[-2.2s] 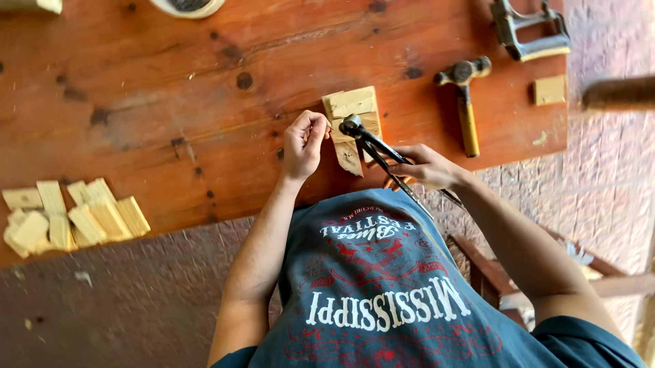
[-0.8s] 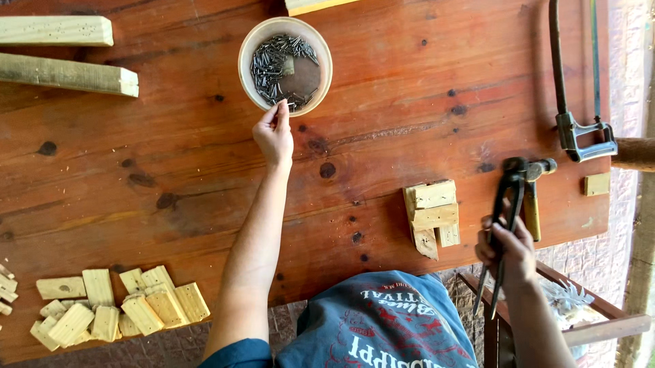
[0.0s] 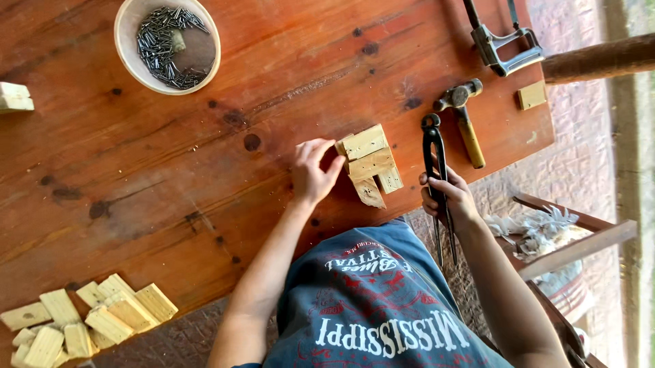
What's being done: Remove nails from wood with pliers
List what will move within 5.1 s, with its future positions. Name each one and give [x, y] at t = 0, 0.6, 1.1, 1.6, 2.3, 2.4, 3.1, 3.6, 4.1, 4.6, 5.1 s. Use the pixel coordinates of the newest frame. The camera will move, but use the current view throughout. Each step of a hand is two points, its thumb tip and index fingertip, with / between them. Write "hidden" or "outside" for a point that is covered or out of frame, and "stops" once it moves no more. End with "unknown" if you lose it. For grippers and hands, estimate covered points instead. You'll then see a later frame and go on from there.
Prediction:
long black pincer pliers: [438, 182] [436, 182] [431, 199] [432, 192] [435, 185] [435, 188] [437, 182] [436, 175] [436, 163] [448, 179] [450, 213]
left hand: [342, 157]/[334, 142] [368, 147]/[367, 131] [369, 147]/[368, 126] [368, 149]/[368, 128] [369, 148]/[369, 127] [369, 148]/[369, 126] [369, 149]/[366, 127] [369, 149]/[365, 126] [370, 149]/[366, 125] [369, 149]/[363, 126] [386, 148]/[389, 141]
right hand: [431, 181]/[426, 158] [430, 173]/[425, 153] [422, 193]/[411, 181] [409, 181]/[406, 178] [416, 168]/[418, 178] [416, 171]/[420, 179] [415, 168]/[414, 175] [411, 162]/[420, 169] [405, 149]/[411, 159] [430, 171]/[420, 177] [442, 211]/[426, 203]

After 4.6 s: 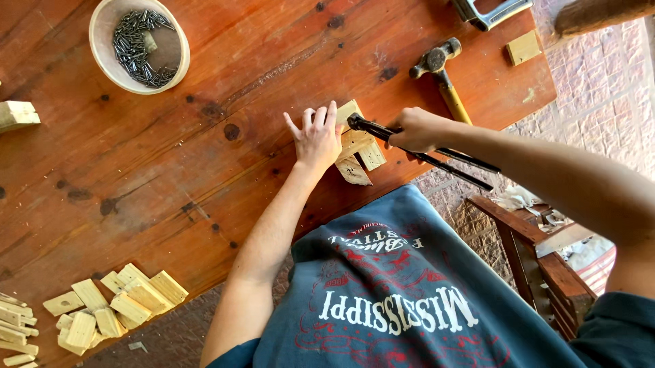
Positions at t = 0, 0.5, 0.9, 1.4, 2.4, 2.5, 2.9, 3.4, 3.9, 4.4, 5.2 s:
long black pincer pliers: [414, 148] [412, 183] [385, 191] [331, 176] [330, 162] [334, 160] [357, 151] [370, 176] [371, 157] [369, 148] [377, 154]
small metal nail: hidden [344, 136] [320, 146] [223, 122] [143, 86] [141, 86] hidden hidden hidden hidden hidden
left hand: [341, 127]/[332, 103] [344, 122]/[348, 115] [326, 136]/[327, 142] [214, 121]/[224, 126] [139, 86]/[143, 87] [140, 88]/[143, 87] [284, 142]/[280, 135] [321, 141]/[317, 121] stops
right hand: [395, 142]/[388, 150] [402, 182]/[388, 175] [377, 195]/[357, 178] [323, 170]/[303, 157] [318, 156]/[307, 144] [320, 152]/[310, 136] [351, 148]/[337, 128] [360, 176]/[350, 162] [341, 152]/[344, 150] [341, 142]/[345, 150] [345, 148]/[351, 151]

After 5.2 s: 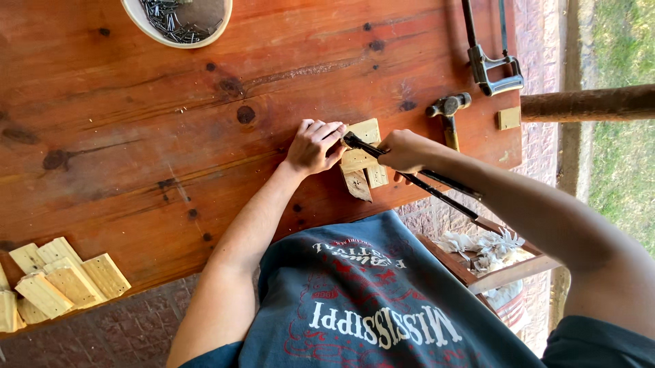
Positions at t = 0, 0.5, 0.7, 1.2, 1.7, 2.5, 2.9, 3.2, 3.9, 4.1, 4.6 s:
long black pincer pliers: [409, 174] [409, 173] [413, 170] [409, 159] [410, 187] [410, 206] [416, 192] [421, 148] [415, 131] [415, 126] [417, 138]
small metal nail: hidden hidden hidden hidden hidden [370, 157] [360, 140] [345, 145] [249, 99] [190, 47] hidden
left hand: [342, 147]/[345, 128] [345, 146]/[348, 127] [345, 146]/[348, 127] [346, 145]/[348, 127] [351, 150]/[351, 127] [371, 151]/[372, 156] [357, 140]/[360, 145] [341, 145]/[345, 147] [246, 98]/[252, 99] [186, 46]/[191, 46] [208, 59]/[207, 54]
right hand: [382, 161]/[382, 165] [381, 159]/[383, 168] [390, 159]/[385, 159] [382, 154]/[382, 163] [404, 175]/[398, 177] [419, 201]/[405, 194] [422, 186]/[406, 176] [427, 151]/[428, 131] [414, 143]/[421, 128] [414, 144]/[418, 134] [381, 146]/[383, 137]

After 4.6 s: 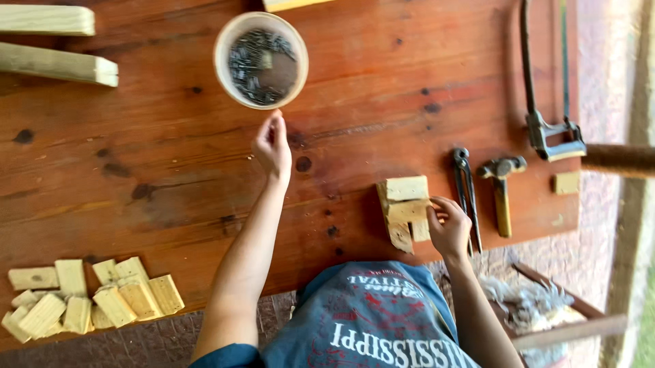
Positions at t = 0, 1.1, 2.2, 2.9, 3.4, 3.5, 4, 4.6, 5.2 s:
small tan wooden slat: [407, 210] [347, 231] [163, 296] stops
small pale wooden slat: [406, 188] [406, 188] [406, 188] [406, 188] [406, 188] [406, 188] [397, 188] [264, 243] [154, 301]
left hand: [279, 119]/[278, 113] [336, 262]/[325, 253] [171, 340]/[167, 331] [299, 270]/[299, 263] [397, 218]/[385, 207] [400, 212]/[387, 200] [388, 207]/[378, 197] [247, 275]/[246, 266] [136, 352]/[143, 336]
right hand: [430, 207]/[432, 199] [375, 237]/[370, 227] [169, 297]/[159, 292] [335, 260]/[334, 245] [438, 222]/[433, 208] [445, 216]/[438, 195] [437, 214]/[430, 189] [273, 263]/[266, 248] [139, 323]/[127, 311]

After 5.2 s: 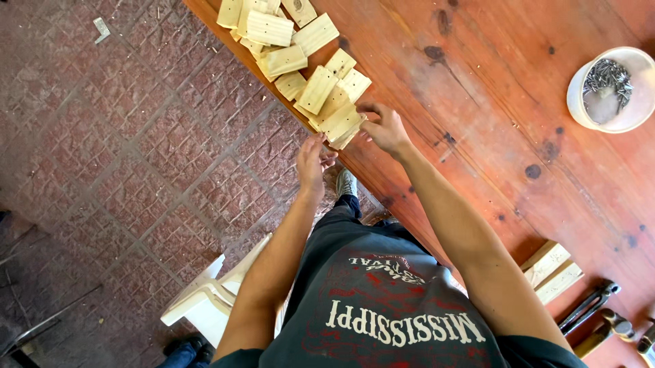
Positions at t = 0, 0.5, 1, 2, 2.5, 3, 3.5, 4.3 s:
small pale wooden slat: [340, 123] [336, 110] stops
pair of wooden blocks with nail holes: [549, 273] [549, 273] [549, 273] [569, 282] [553, 282] [545, 274] [629, 231] outside
left hand: [319, 138]/[321, 134] [326, 146]/[325, 142] [429, 178]/[438, 183] [591, 329]/[584, 277] [535, 294]/[580, 275] [529, 274]/[583, 263] [611, 227]/outside outside
right hand: [363, 126]/[358, 109] [359, 116]/[357, 107] [525, 233]/[491, 218] [577, 319]/[571, 301] [560, 315]/[593, 286] [553, 312]/[593, 280] [647, 271]/outside outside

